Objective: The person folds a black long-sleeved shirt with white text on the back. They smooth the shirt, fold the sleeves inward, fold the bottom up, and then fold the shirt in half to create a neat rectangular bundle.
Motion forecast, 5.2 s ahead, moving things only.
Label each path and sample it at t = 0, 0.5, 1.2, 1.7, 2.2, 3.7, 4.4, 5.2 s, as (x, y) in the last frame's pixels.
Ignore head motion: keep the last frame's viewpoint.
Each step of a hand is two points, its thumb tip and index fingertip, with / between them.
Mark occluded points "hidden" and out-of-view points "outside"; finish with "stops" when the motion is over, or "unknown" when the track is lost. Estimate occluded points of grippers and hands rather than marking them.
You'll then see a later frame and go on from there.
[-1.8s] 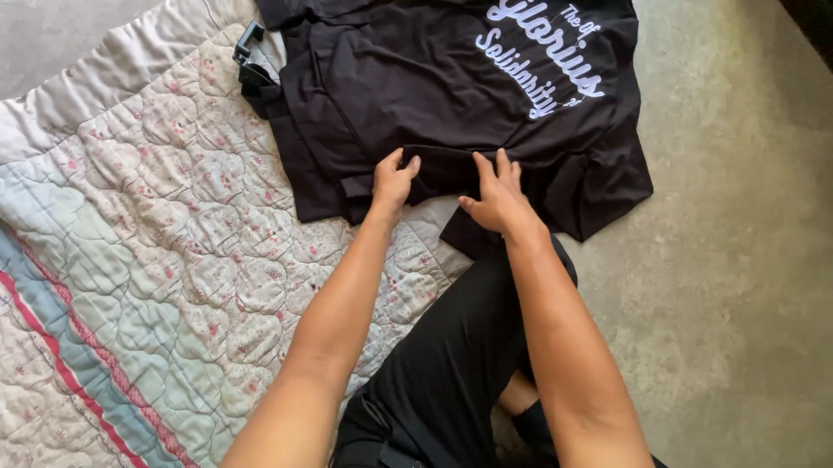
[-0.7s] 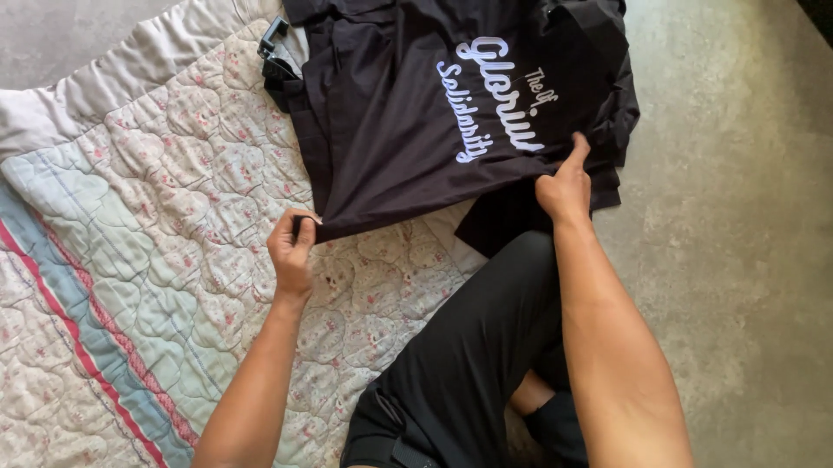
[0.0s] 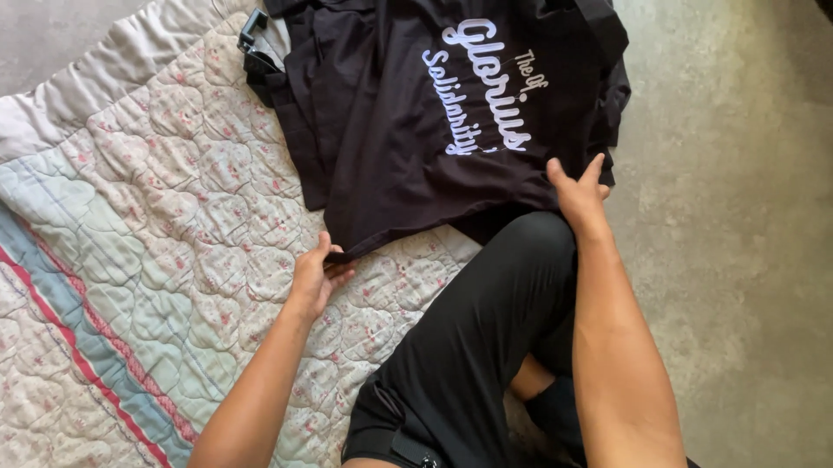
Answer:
black long-sleeved shirt with white text: (442, 114) (448, 120) (478, 132) (577, 166) (710, 272) (764, 342) (734, 311) (751, 309)
left hand: (324, 231)/(341, 252) (339, 267)/(313, 241) (381, 229)/(363, 213) (477, 182)/(476, 176) (629, 229)/(621, 218) (596, 276)/(582, 253) (591, 269)/(596, 242) (590, 289)/(591, 272)
right hand: (544, 164)/(601, 159) (585, 178)/(625, 161) (637, 197)/(635, 154) (736, 271)/(742, 232) (802, 416)/(818, 385) (752, 395)/(776, 390) (700, 380)/(732, 369) (773, 420)/(809, 431)

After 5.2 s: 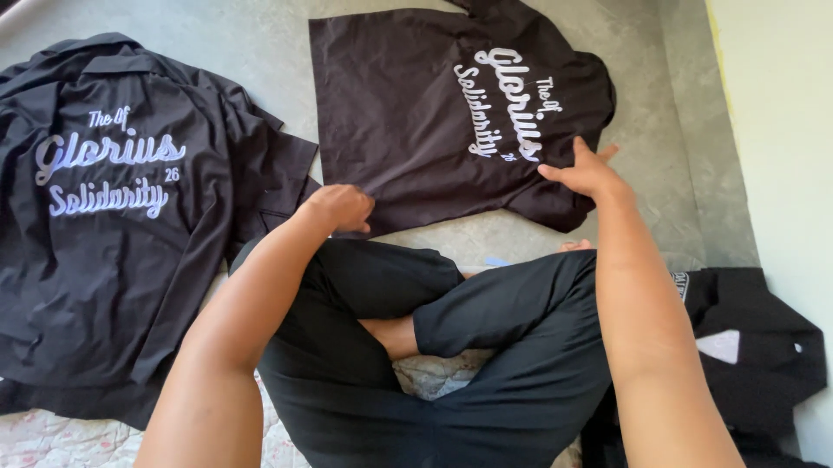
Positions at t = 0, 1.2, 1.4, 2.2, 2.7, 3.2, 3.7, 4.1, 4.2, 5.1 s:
left hand: (368, 229)/(358, 217) (361, 198)/(354, 185) (338, 175)/(334, 166) (305, 163)/(304, 156) (302, 177)/(301, 174) (305, 160)/(300, 153) (311, 165)/(309, 160) (308, 154)/(303, 145) (313, 156)/(304, 148) (319, 145)/(300, 133)
right hand: (540, 170)/(579, 141) (591, 185)/(576, 175) (595, 178)/(584, 163) (567, 196)/(591, 147) (576, 194)/(593, 159) (602, 201)/(610, 145) (565, 168)/(572, 159) (582, 157)/(588, 150) (577, 163)/(587, 156) (587, 140)/(607, 120)

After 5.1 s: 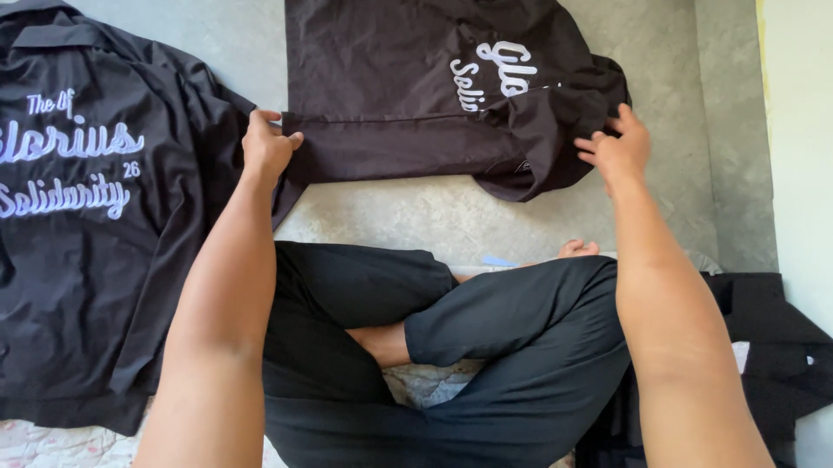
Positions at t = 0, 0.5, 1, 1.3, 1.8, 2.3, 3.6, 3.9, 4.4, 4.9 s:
black long-sleeved shirt with white text: (442, 91) (443, 96) (447, 103) (447, 100) (448, 101) (453, 102) (451, 101) (447, 107) (446, 120) (451, 114)
left hand: (297, 136)/(274, 121) (289, 177)/(276, 156) (287, 140)/(260, 125) (288, 131)/(269, 111) (365, 161)/(346, 109) (502, 257)/(518, 195) (365, 207)/(349, 162) (371, 231)/(345, 170) (362, 191)/(357, 166) (378, 188)/(365, 145)
right hand: (600, 133)/(623, 109) (590, 171)/(597, 156) (587, 144)/(607, 142) (598, 145)/(607, 132) (594, 161)/(612, 142) (597, 178)/(604, 161) (590, 175)/(595, 175) (592, 175)/(595, 175) (592, 173)/(600, 160) (597, 170)/(605, 154)

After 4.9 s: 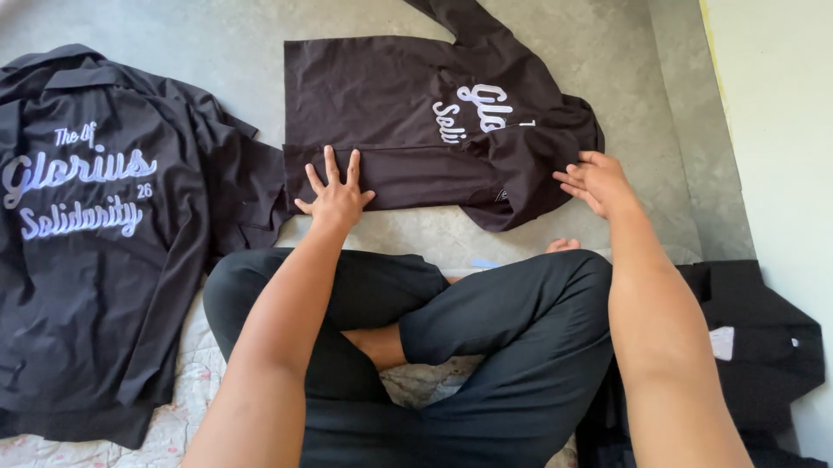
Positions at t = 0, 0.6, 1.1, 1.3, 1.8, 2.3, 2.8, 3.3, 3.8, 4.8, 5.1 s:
left hand: (368, 194)/(355, 156) (413, 209)/(414, 189) (485, 227)/(483, 219) (472, 212)/(468, 207) (426, 212)/(423, 205) (354, 209)/(348, 184) (338, 252)/(337, 224) (338, 217)/(336, 205) (324, 192)/(314, 172) (280, 176)/(271, 155) (282, 188)/(268, 166)
right hand: (571, 169)/(578, 155) (581, 174)/(581, 161) (577, 186)/(575, 166) (570, 186)/(571, 166) (579, 185)/(572, 172) (572, 190)/(569, 176) (578, 171)/(564, 166) (441, 168)/(444, 166) (467, 133)/(472, 131) (478, 139)/(481, 131) (483, 148)/(497, 122)

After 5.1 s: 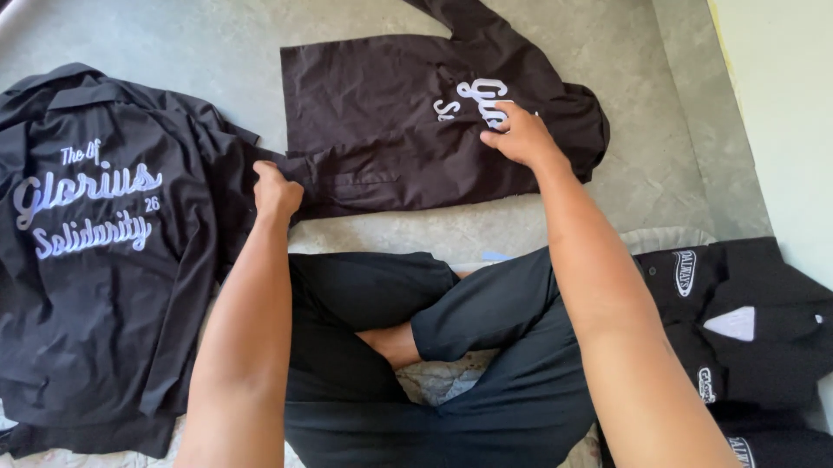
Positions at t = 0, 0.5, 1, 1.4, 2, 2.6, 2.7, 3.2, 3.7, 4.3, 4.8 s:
black long-sleeved shirt with white text: (435, 125) (433, 127) (434, 126) (431, 126) (433, 124) (433, 126) (432, 124) (431, 123) (431, 131) (434, 164) (433, 158)
left hand: (287, 190)/(271, 169) (290, 192)/(271, 171) (283, 197)/(263, 174) (343, 207)/(335, 201) (343, 198)/(332, 198) (352, 229)/(335, 192) (355, 225)/(340, 187) (348, 210)/(350, 187) (353, 213)/(351, 200) (376, 238)/(357, 225) (349, 180)/(329, 152)
right hand: (486, 137)/(499, 110) (508, 152)/(512, 131) (531, 161)/(536, 150) (574, 184)/(572, 171) (545, 178)/(542, 172) (534, 188)/(542, 178) (526, 190)/(532, 178) (513, 196)/(511, 179) (512, 198)/(512, 180) (509, 230)/(523, 219) (562, 124)/(572, 96)

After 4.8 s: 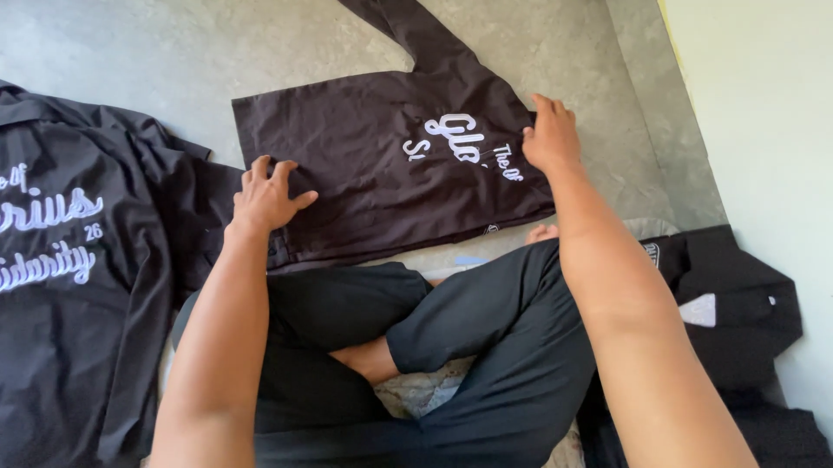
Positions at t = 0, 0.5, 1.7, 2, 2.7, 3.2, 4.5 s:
black long-sleeved shirt with white text: (401, 169) (407, 174) (403, 170) (404, 169) (403, 174) (407, 207) (408, 207)
left hand: (314, 196)/(292, 167) (302, 192)/(283, 176) (255, 114)/(242, 101) (262, 105)/(250, 101) (228, 126)/(227, 128) (228, 217)/(239, 204) (262, 206)/(252, 193)
right hand: (529, 128)/(537, 99) (553, 139)/(554, 142) (498, 72)/(497, 80) (490, 85)/(491, 77) (513, 80)/(516, 78) (525, 165)/(522, 151) (485, 122)/(502, 111)

